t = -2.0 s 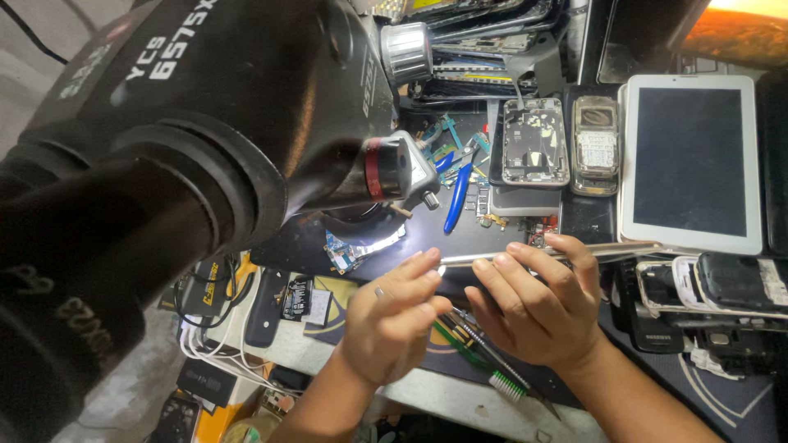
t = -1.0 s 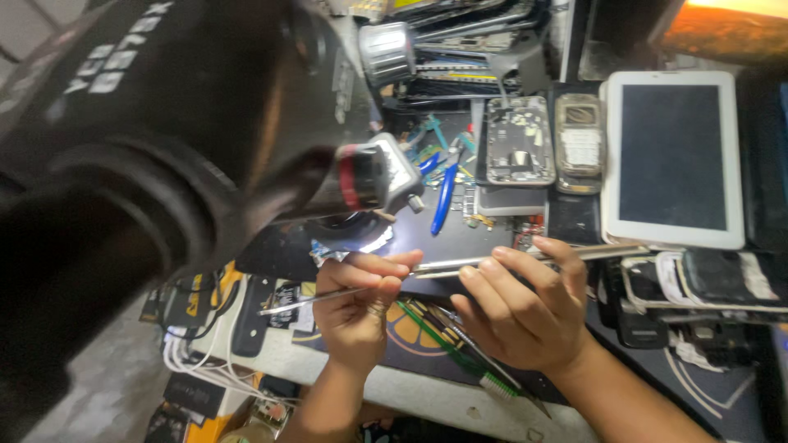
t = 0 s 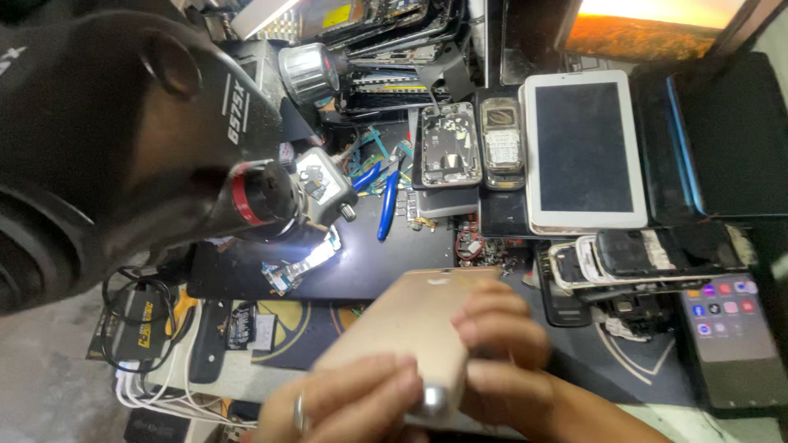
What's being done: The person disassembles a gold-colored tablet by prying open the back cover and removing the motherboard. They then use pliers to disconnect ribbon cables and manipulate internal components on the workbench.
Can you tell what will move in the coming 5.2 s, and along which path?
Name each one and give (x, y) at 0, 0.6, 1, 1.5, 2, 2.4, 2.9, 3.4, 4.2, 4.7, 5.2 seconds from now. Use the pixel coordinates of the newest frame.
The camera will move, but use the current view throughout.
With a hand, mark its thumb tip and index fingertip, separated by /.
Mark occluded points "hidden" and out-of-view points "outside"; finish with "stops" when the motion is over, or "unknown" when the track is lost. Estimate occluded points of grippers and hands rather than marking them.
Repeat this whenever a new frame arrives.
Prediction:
tablet body with blue motherboard: (458, 357) (494, 225) (478, 229) (474, 247) (457, 260) (456, 265) (456, 266) (447, 268) (446, 269) (437, 270) (408, 241)
gold tablet back cover: (412, 326) (486, 200) (481, 197) (476, 208) (454, 236) (454, 237) (455, 235) (445, 237) (445, 240) (432, 245) (403, 232)
thin metal pry tool: (339, 303) (371, 268) (401, 235) (355, 359) (381, 343) (350, 356) (312, 372) hidden hidden (275, 373) (297, 380)
left hand: (412, 421)/(417, 380) (489, 188)/(476, 170) (474, 207)/(462, 214) (447, 265)/(449, 254) (442, 324)/(409, 328) (438, 313)/(399, 341) (407, 291)/(389, 296) (425, 327)/(384, 346) (406, 324)/(391, 342) (358, 318)/(334, 317) (356, 305)/(323, 316)
right hand: (428, 378)/(500, 372) (415, 235)/(489, 207) (406, 243)/(485, 196) (420, 241)/(486, 216) (424, 273)/(490, 229) (425, 269)/(487, 236) (404, 267)/(490, 243) (391, 273)/(480, 228) (398, 266)/(473, 241) (373, 295)/(470, 242) (529, 189)/(540, 164)

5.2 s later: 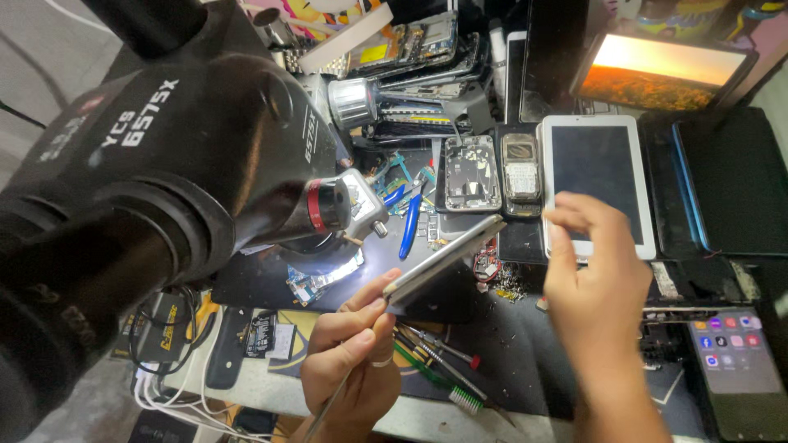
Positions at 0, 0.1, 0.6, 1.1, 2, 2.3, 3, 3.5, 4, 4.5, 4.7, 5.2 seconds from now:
tablet body with blue motherboard: (446, 266) (448, 265) (435, 265) (435, 263) (518, 290) (539, 274) (528, 271) (524, 266) (525, 264) (520, 265) (519, 269) (512, 265)
gold tablet back cover: (441, 257) (445, 256) (430, 256) (431, 256) (494, 263) (511, 251) (522, 249) (518, 246) (521, 246) (515, 248) stops
thin metal pry tool: (339, 391) (345, 391) (332, 386) (330, 388) (405, 385) (408, 331) (409, 394) (412, 391) (435, 392) (353, 339) (406, 403) (374, 376)
left hand: (393, 323)/(365, 331) (396, 324)/(370, 335) (386, 322)/(360, 330) (386, 324)/(357, 331) (480, 331)/(462, 317) (489, 308)/(469, 304) (464, 334)/(441, 331) (453, 325)/(435, 327) (455, 316)/(443, 322) (431, 305)/(418, 304) (446, 336)/(430, 339) (423, 336)/(406, 327)
right hand: (555, 224)/(566, 202) (550, 231)/(544, 217) (533, 243)/(519, 225) (494, 254)/(471, 230) (489, 340)/(556, 249) (501, 314)/(565, 243) (610, 245)/(621, 225) (612, 244)/(620, 226) (609, 244)/(617, 231) (607, 244)/(613, 229) (598, 251)/(608, 237) (599, 246)/(612, 232)

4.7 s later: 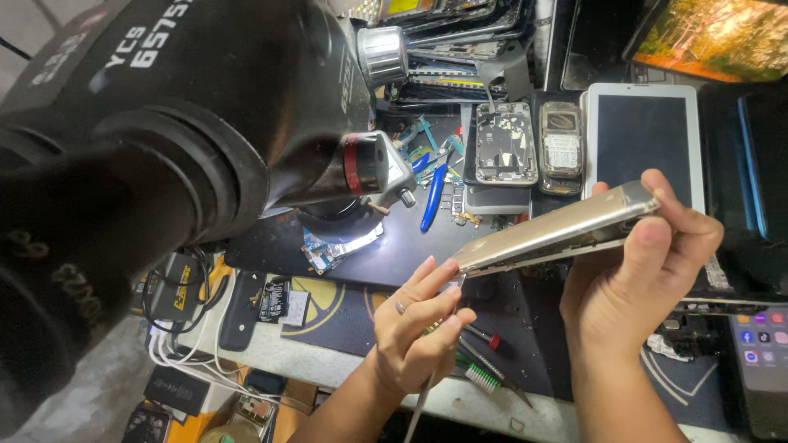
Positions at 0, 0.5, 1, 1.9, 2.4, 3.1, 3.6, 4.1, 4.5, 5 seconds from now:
tablet body with blue motherboard: (560, 247) (552, 243) (560, 241) (548, 246) (528, 248) (523, 244) (521, 245) (519, 257) (510, 280) (522, 300)
gold tablet back cover: (554, 228) (551, 225) (557, 222) (540, 226) (519, 230) (516, 227) (512, 228) (512, 232) (507, 243) (515, 252)
thin metal pry tool: (427, 381) (394, 352) (394, 349) (391, 328) (371, 351) (341, 366) (386, 384) (352, 336) (348, 332) (345, 322)
left hand: (473, 314)/(456, 317) (448, 312)/(430, 303) (450, 303)/(440, 298) (444, 290)/(425, 285) (428, 289)/(411, 291) (403, 319)/(379, 310) (423, 308)/(404, 316) (410, 293)/(390, 295) (401, 290)/(385, 295) (402, 285)/(384, 288)
right hand: (656, 232)/(663, 218) (657, 227)/(667, 212) (665, 226)/(672, 209) (655, 236)/(653, 205) (558, 244)/(619, 203) (543, 231)/(621, 204) (543, 235)/(622, 204) (539, 244)/(623, 202) (505, 283)/(602, 238) (506, 308)/(609, 264)

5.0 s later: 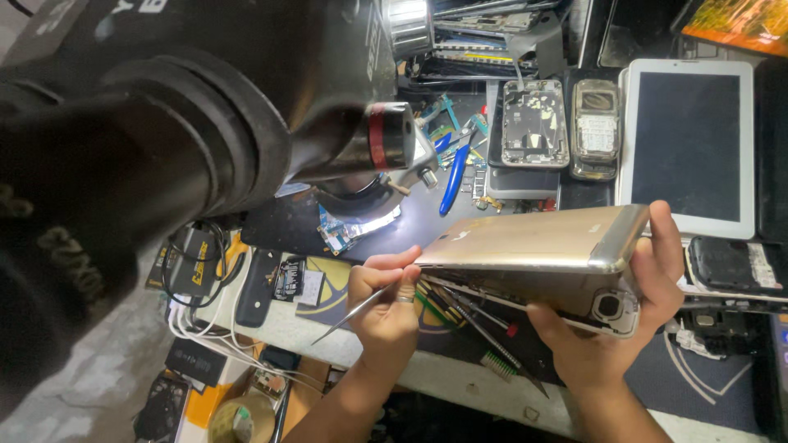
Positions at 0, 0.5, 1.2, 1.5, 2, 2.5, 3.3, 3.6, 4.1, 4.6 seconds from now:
tablet body with blue motherboard: (542, 292) (539, 289) (540, 292) (550, 286) (548, 280) (559, 287) (509, 261) (509, 257) (484, 248) (571, 316)
gold tablet back cover: (536, 241) (531, 238) (529, 240) (525, 230) (515, 216) (472, 192) (564, 303) (562, 305) (529, 290) (491, 272)
thin metal pry tool: (357, 309) (352, 310) (350, 313) (348, 310) (331, 314) (307, 317) (433, 260) (467, 245) (483, 388) (457, 434)
yellow-taped wired strip: hidden hidden hidden (538, 321) (543, 320) (557, 335) hidden hidden hidden hidden
small silver button strip: hidden hidden hidden hidden hidden hidden hidden hidden (493, 335) (438, 310)
left hand: (415, 273)/(396, 275) (409, 274)/(392, 274) (410, 272)/(391, 272) (405, 270)/(387, 271) (392, 264)/(372, 269) (380, 294)/(352, 293) (427, 266)/(419, 263) (444, 250)/(437, 250) (477, 365)/(488, 345) (430, 360)/(438, 350)
right hand: (525, 300)/(640, 256) (529, 301)/(643, 250) (542, 301)/(625, 256) (574, 318)/(638, 257) (591, 278)/(630, 254) (617, 304)/(654, 290) (598, 331)/(647, 315) (592, 327)/(639, 311) (557, 315)/(602, 300) (534, 344)/(625, 299)

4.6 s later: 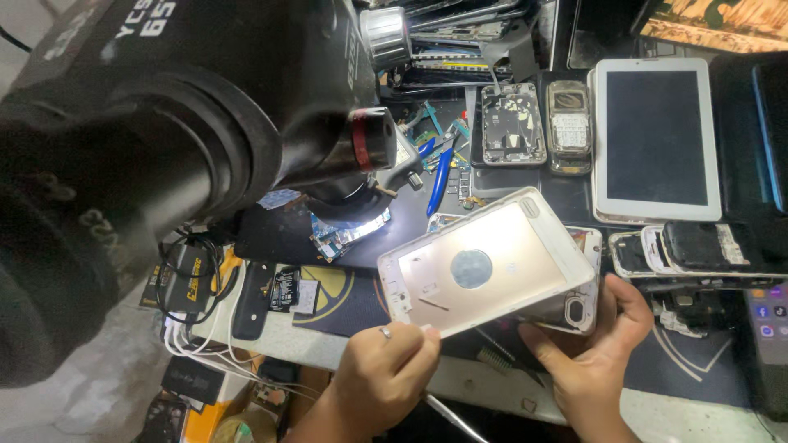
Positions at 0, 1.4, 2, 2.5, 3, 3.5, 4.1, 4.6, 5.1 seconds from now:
tablet body with blue motherboard: (560, 302) (456, 251) (435, 253) (457, 253) (451, 253) (449, 254) (446, 246) stops
gold tablet back cover: (483, 265) (632, 130) (645, 130) stops
thin metal pry tool: (456, 420) hidden hidden (400, 351) (398, 343) (399, 349) (402, 350) stops
yellow-taped wired strip: hidden (468, 288) (468, 288) (468, 288) (458, 285) (458, 271) (434, 276) (439, 264) (441, 264)
small silver button strip: (433, 304) (661, 164) (671, 165) stops
left hand: (426, 351)/(434, 339) (771, 232)/(767, 217) (668, 240)/(677, 224) (408, 310)/(394, 294) (402, 297)/(392, 292) (398, 297)/(389, 292) (400, 298)/(391, 295) stops
right hand: (527, 331)/(610, 281) (493, 308)/(503, 276) (496, 322)/(499, 302) (500, 296)/(510, 268) (487, 301)/(482, 279) (497, 275)/(496, 265) (446, 297)/(437, 267) (456, 268)/(451, 261) (459, 268)/(454, 260)

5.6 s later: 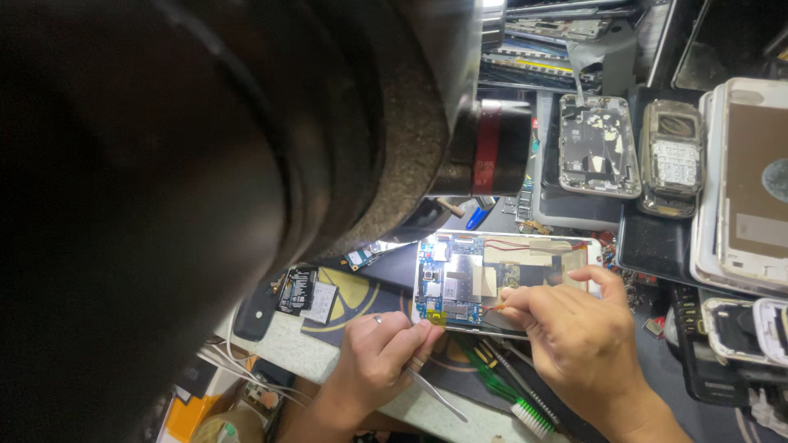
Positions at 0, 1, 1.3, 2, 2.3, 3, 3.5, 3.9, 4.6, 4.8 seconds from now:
tablet body with blue motherboard: (505, 281) (516, 290) (518, 283) (544, 291) (546, 292) (559, 290) (586, 299) (586, 299) (551, 286) (545, 288)
thin metal pry tool: (437, 394) (462, 378) hidden hidden hidden hidden hidden hidden hidden hidden
blue-handled cutting pliers: (480, 214) (480, 214) (480, 214) (526, 139) (541, 131) (615, 341) (603, 379) (599, 378) (487, 337) (472, 329)
left hand: (439, 332)/(428, 328) (457, 380)/(432, 356) (482, 315)/(458, 321) (518, 173)/(522, 163) (530, 175)/(540, 164) (564, 355)/(587, 334) (582, 414)/(564, 383) (559, 392)/(551, 363) (475, 378)/(462, 352) (458, 370)/(449, 337)
right hand: (511, 308)/(514, 304) (507, 320)/(514, 310) (510, 315)/(512, 305) (532, 333)/(518, 322) (529, 335)/(517, 324) (535, 355)/(557, 312) (630, 385)/(584, 354) (636, 374)/(580, 346) (526, 344)/(533, 317) (516, 347)/(507, 315)

